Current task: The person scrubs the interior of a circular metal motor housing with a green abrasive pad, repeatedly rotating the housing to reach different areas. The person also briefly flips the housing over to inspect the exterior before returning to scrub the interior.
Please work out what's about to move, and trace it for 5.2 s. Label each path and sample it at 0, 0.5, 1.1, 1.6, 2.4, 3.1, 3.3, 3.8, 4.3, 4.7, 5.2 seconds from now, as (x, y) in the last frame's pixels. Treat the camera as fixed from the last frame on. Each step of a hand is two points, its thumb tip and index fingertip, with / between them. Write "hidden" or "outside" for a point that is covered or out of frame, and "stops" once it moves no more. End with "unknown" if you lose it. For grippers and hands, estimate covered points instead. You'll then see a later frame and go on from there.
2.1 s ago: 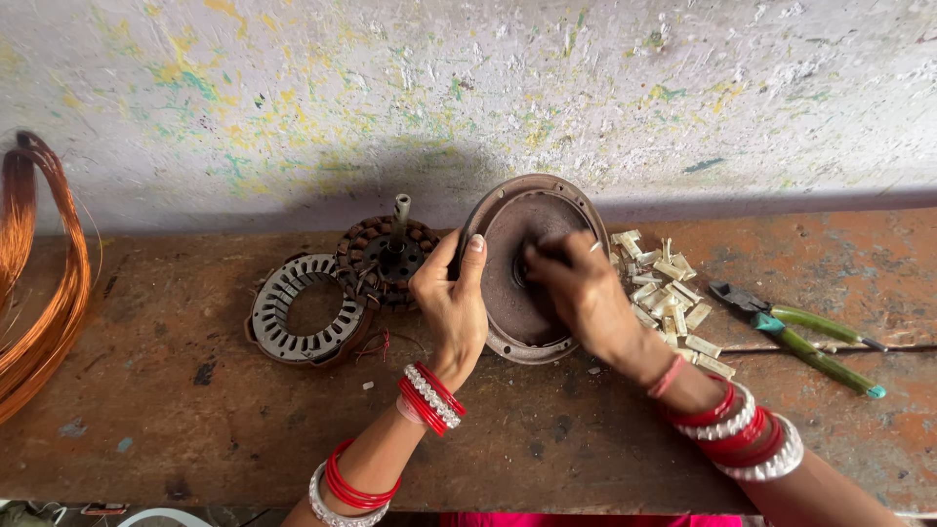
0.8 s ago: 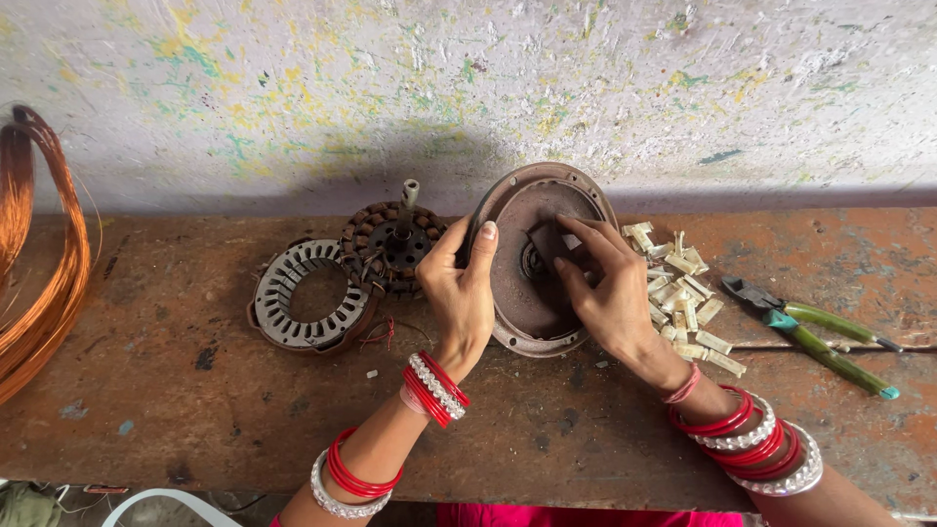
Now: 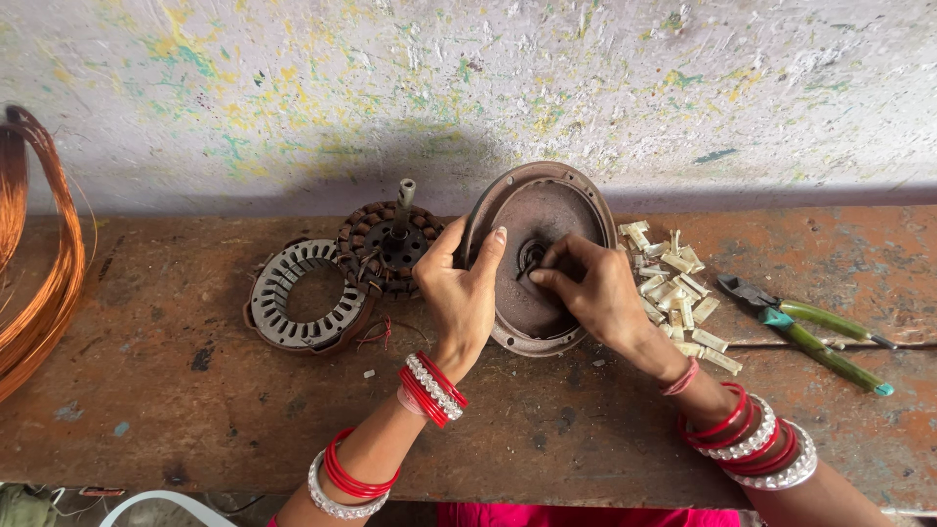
small dark abrasive pad: (545, 262) (528, 260) (544, 263) (539, 252) (563, 241) (573, 228) (572, 220) (565, 238) (548, 234) (537, 243) (562, 223)
left hand: (499, 231)/(495, 212) (496, 232)/(490, 209) (504, 237)/(503, 215) (503, 238)/(502, 214) (486, 229)/(485, 214) (493, 243)/(486, 209) (504, 245)/(504, 220) (502, 254)/(499, 214) (502, 263)/(500, 224) (511, 264)/(506, 226) (509, 268)/(509, 224)
right hand: (542, 273)/(549, 265) (529, 278)/(535, 249) (536, 273)/(551, 264) (538, 269)/(551, 263) (568, 252)/(578, 244) (581, 233)/(593, 222) (579, 231)/(590, 217) (573, 241)/(573, 232) (562, 242)/(554, 227) (566, 246)/(544, 235) (562, 243)/(546, 227)

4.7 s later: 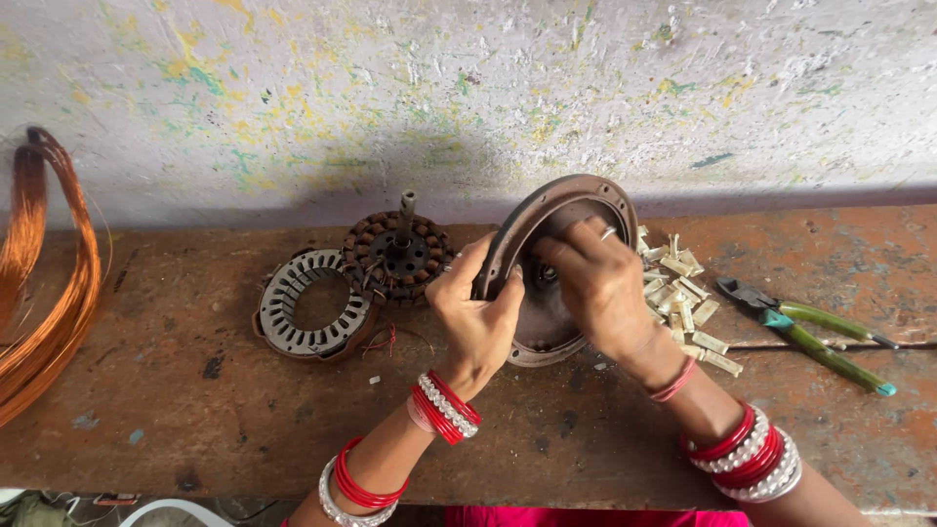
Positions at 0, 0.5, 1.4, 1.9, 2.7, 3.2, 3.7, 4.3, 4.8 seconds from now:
small dark abrasive pad: (539, 249) (563, 229) (552, 238) (560, 234) (560, 230) (556, 233) (548, 244) (551, 229) (597, 223)
left hand: (512, 270)/(507, 233) (511, 274)/(510, 231) (507, 275)/(508, 231) (508, 276)/(506, 231) (512, 277)/(510, 237) (511, 280)/(511, 233) (509, 281)/(509, 235) (504, 276)/(509, 234) (494, 279)/(496, 233)
right hand: (567, 251)/(545, 241) (564, 248)/(547, 233) (575, 256)/(555, 239) (578, 246)/(562, 235) (571, 249)/(558, 233) (560, 253)/(552, 236) (565, 252)/(540, 243) (561, 234)/(549, 234) (598, 224)/(606, 215)

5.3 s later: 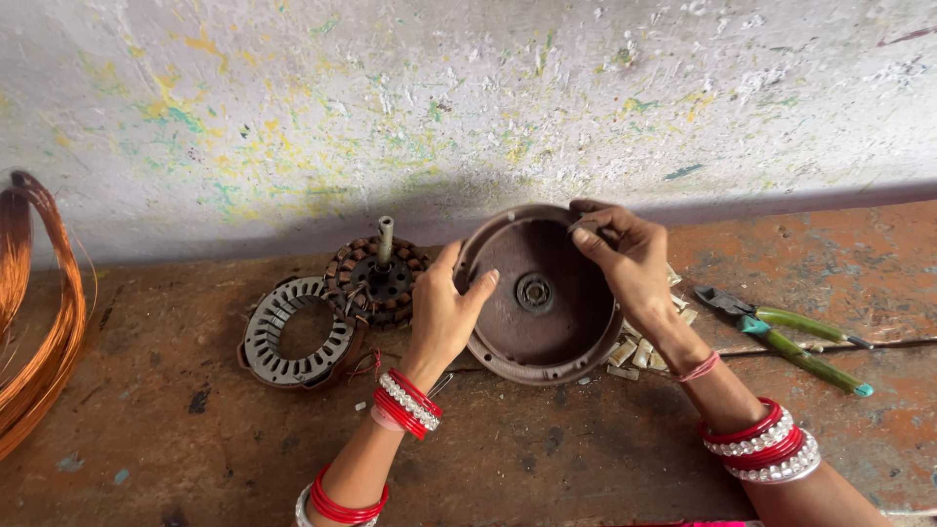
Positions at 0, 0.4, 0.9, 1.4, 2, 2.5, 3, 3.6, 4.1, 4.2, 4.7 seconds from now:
round brown metal motor housing: (537, 294) (543, 297) (541, 292) (520, 276) (528, 302) (526, 281) (530, 282) (535, 286) (543, 283) (541, 283) (535, 282)
small dark abrasive pad: (583, 227) (587, 246) (596, 235) (583, 224) (574, 242) (551, 262) stops
left hand: (490, 280)/(478, 257) (500, 297)/(448, 256) (488, 287)/(448, 254) (458, 264)/(447, 229) (490, 293)/(476, 252) (475, 294)/(467, 235) (484, 296)/(476, 241) (496, 309)/(483, 250) (499, 303)/(489, 248) (498, 300)/(487, 245) (492, 298)/(480, 242)
right hand: (577, 238)/(575, 231) (580, 256)/(586, 248) (595, 246)/(606, 232) (586, 237)/(588, 224) (578, 253)/(578, 245) (553, 269)/(552, 247) (557, 257)/(558, 253) (560, 260)/(556, 249) (568, 261)/(576, 243) stops

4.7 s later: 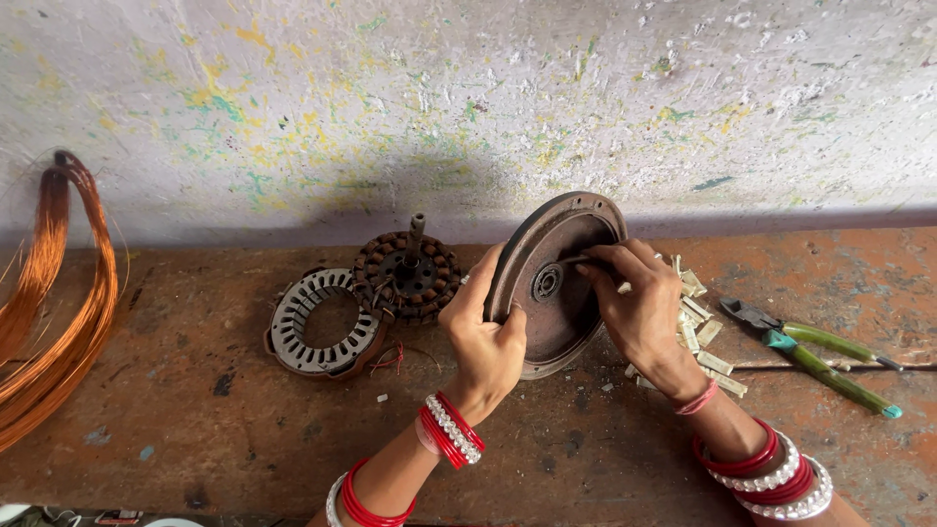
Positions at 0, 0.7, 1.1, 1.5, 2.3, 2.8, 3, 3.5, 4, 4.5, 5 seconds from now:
small dark abrasive pad: (574, 261) (545, 269) (561, 252) (571, 256) (568, 254) (591, 246) (578, 258) (567, 256) (572, 262) (562, 258) (533, 283)
right hand: (587, 267)/(593, 252) (575, 265)/(545, 258) (574, 263)/(561, 243) (585, 258)/(576, 243) (568, 257)/(565, 247) (599, 262)/(607, 235) (588, 261)/(589, 249) (577, 264)/(577, 248) (577, 267)/(572, 253) (571, 266)/(562, 246) (567, 284)/(540, 268)

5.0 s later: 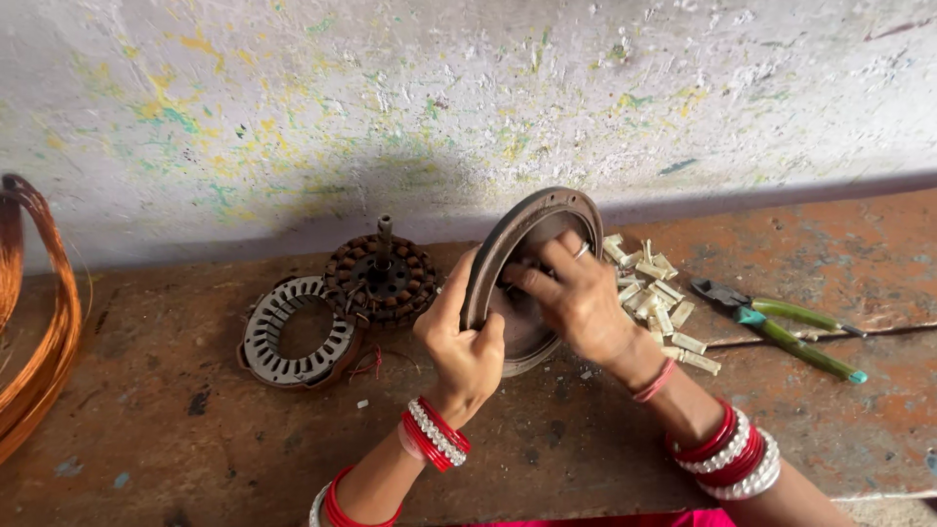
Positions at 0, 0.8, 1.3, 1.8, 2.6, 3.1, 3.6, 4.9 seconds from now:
round brown metal motor housing: (531, 283) (525, 279) (528, 279) (529, 280) (517, 277) (533, 307) stops
small dark abrasive pad: (511, 277) (543, 251) (522, 275) (530, 267) (590, 221) (569, 248) hidden (556, 273)
left hand: (487, 309)/(474, 249) (484, 298)/(467, 239) (487, 298)/(473, 241) (484, 300)/(472, 241) (470, 297)/(460, 236) (484, 282)/(465, 243) (492, 279)/(454, 232) (496, 293)/(481, 262)
right hand: (544, 275)/(516, 262) (550, 256)/(552, 246) (531, 274)/(532, 255) (531, 269)/(526, 255) (595, 228)/(599, 215) (574, 250)/(578, 250) (586, 256)/(592, 250) (558, 278)/(555, 271)

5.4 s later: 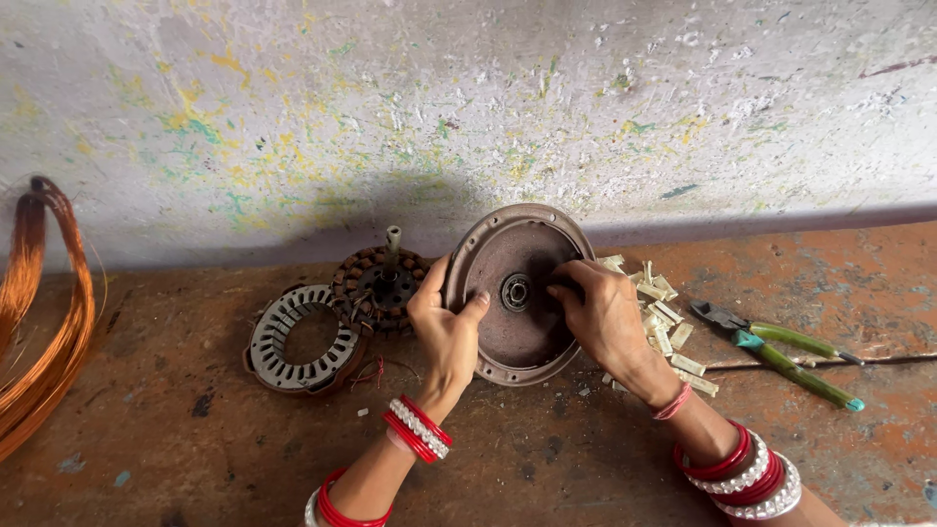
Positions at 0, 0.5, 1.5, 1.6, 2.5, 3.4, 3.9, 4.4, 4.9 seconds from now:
round brown metal motor housing: (520, 294) (542, 304) (538, 305) (540, 306) (546, 307) (541, 302) stops
small dark abrasive pad: (553, 281) (555, 276) (554, 270) (540, 272) (526, 299) (517, 303) (519, 302) (524, 298) (526, 294)
left hand: (484, 293)/(469, 252) (495, 315)/(488, 268) (492, 317)/(484, 270) (494, 321)/(489, 272) (499, 321)/(492, 275) (497, 312)/(486, 264) (499, 309)/(491, 267) (504, 300)/(489, 265) (478, 293)/(483, 260)
right hand: (559, 286)/(559, 275) (572, 281)/(556, 267) (578, 283)/(553, 262) (568, 282)/(542, 269) (551, 307)/(530, 288) (539, 315)/(515, 294) (533, 301)/(513, 286) (530, 301)/(516, 288) (539, 286)/(523, 280)

